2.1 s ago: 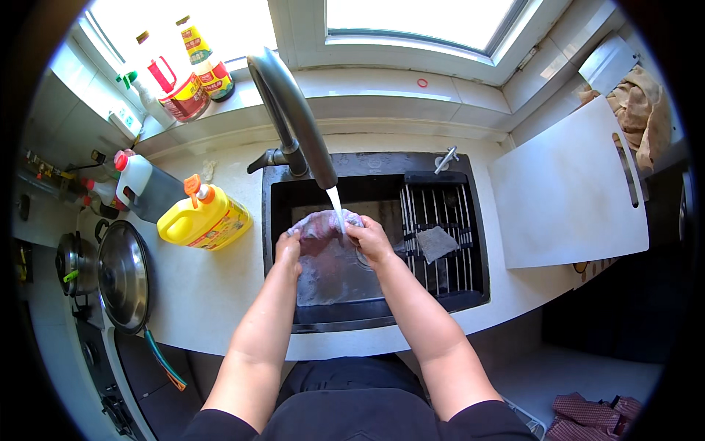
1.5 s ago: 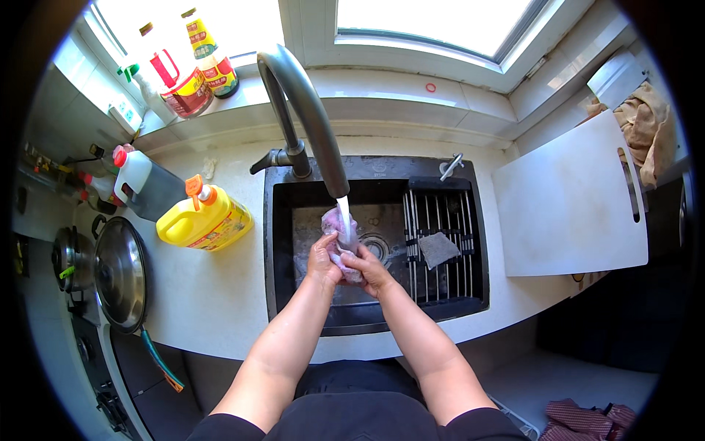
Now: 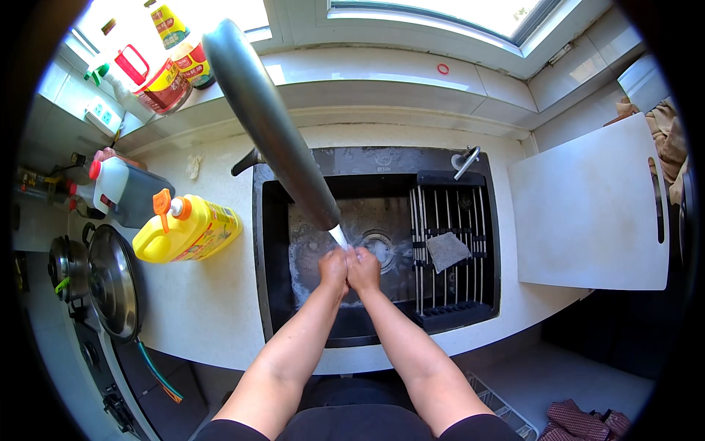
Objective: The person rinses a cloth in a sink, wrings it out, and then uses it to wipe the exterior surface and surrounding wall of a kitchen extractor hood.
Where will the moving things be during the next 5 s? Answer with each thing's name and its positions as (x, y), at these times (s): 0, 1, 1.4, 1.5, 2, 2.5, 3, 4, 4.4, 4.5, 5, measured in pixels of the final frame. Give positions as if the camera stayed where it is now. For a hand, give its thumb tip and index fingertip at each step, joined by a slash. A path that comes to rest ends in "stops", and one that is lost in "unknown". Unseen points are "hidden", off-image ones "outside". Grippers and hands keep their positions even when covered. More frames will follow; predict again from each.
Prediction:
pink and white cloth: (349, 256) (338, 251) (347, 251) (365, 251) (341, 252) (341, 263) (349, 265) (347, 256) (351, 254) (350, 254) (341, 253)
left hand: (340, 244)/(347, 249) (299, 243)/(297, 229) (319, 238)/(314, 229) (342, 236)/(338, 227) (323, 235)/(331, 233) (342, 272)/(341, 266) (331, 240)/(345, 243) (328, 234)/(344, 237) (343, 240)/(349, 243) (342, 241)/(351, 247) (311, 227)/(325, 229)
right hand: (349, 247)/(351, 256) (366, 256)/(369, 228) (362, 256)/(364, 229) (379, 256)/(381, 232) (360, 248)/(364, 227) (351, 246)/(345, 245) (362, 268)/(364, 246) (355, 240)/(353, 239) (356, 240)/(354, 249) (355, 241)/(353, 250) (345, 255)/(353, 236)

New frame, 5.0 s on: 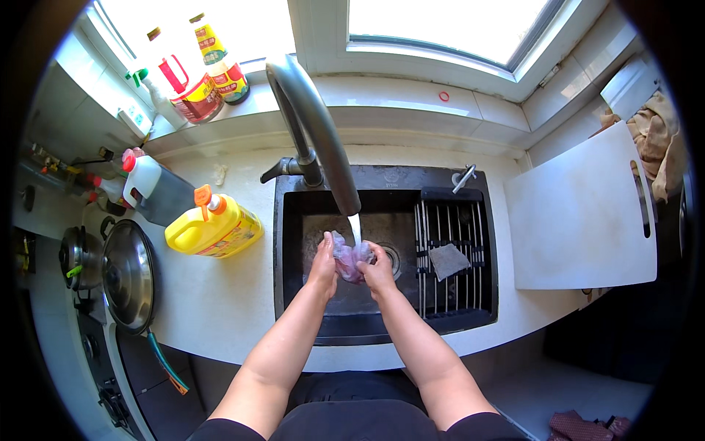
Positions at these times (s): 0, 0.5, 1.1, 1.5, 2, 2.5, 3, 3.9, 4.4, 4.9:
pink and white cloth: (351, 259) (356, 259) (356, 256) (358, 261) (352, 276) (359, 264) (353, 264) (325, 171) (371, 169) (306, 280)
left hand: (326, 234)/(337, 238) (350, 261)/(349, 248) (300, 211)/(286, 209) (281, 187)/(267, 181) (369, 299)/(364, 290) (368, 297)/(363, 294) (361, 277)/(359, 269) (336, 221)/(321, 212) (331, 221)/(320, 215) (285, 291)/(291, 283)
right hand: (356, 261)/(362, 245) (364, 270)/(366, 257) (363, 242)/(358, 241) (362, 250)/(360, 244) (340, 259)/(333, 254) (347, 252)/(352, 265) (353, 266)/(357, 247) (336, 176)/(330, 164) (378, 180)/(370, 166) (326, 276)/(312, 262)

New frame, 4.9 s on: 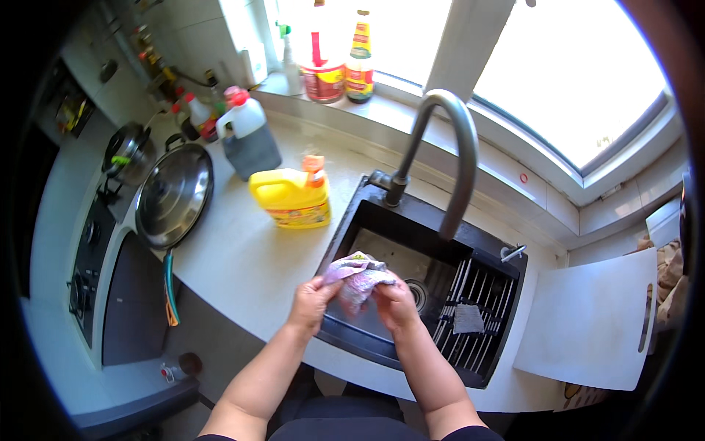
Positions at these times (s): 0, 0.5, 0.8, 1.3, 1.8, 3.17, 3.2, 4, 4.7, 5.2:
pink and white cloth: (359, 278) (137, 347) (97, 340) (71, 294) (51, 260) (39, 198) (37, 202) (38, 209) (59, 146) (27, 256)
left hand: (337, 279)/(344, 275) (115, 332)/(125, 330) (76, 334)/(82, 330) (47, 295)/(55, 286) (44, 273)/(46, 266) (41, 230)/(33, 226) (41, 230)/(33, 227) (40, 256)/(30, 254) (39, 268)/(30, 268) (39, 284)/(31, 286)
right hand: (379, 282)/(371, 266) (148, 339)/(144, 309) (104, 323)/(100, 302) (67, 274)/(63, 288) (48, 247)/(47, 253) (34, 214)/(32, 203) (32, 219)/(29, 208) (35, 226)/(31, 215) (57, 157)/(56, 144) unknown

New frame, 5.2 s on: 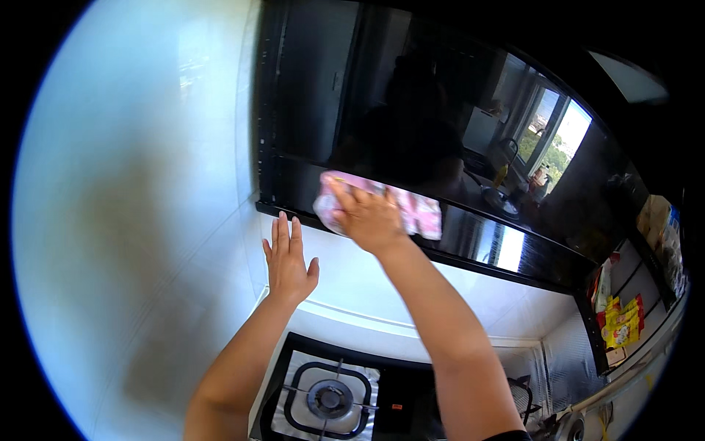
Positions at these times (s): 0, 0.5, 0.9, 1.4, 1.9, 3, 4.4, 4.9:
pink and white cloth: (378, 207) (388, 212) (525, 271) (404, 247) (557, 290) (262, 214) (282, 123) (269, 89)
left hand: (311, 261)/(294, 219) (297, 261)/(275, 219) (300, 247)/(269, 214) (339, 222)/(334, 230) (405, 239)/(398, 251) (224, 263)/(240, 268) (291, 137)/(284, 105) (281, 91)/(275, 60)
right hand: (340, 213)/(337, 180) (365, 217)/(370, 191) (513, 261)/(523, 256) (419, 240)/(418, 237) (567, 283)/(564, 280) (266, 215)/(264, 205) (385, 143)/(401, 93) (386, 148)/(402, 98)

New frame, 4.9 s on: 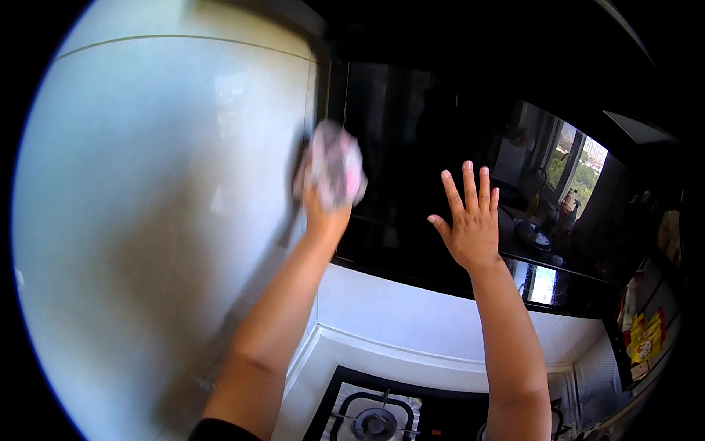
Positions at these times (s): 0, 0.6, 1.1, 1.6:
pink and white cloth: (333, 165) (332, 236) (356, 271) (497, 309)
left hand: (343, 166)/(336, 138) (331, 227)/(324, 212) (387, 275)/(384, 257) (441, 315)/(451, 299)
right hand: (436, 215)/(448, 172) (433, 216)/(447, 175) (427, 268)/(436, 245) (489, 314)/(511, 294)

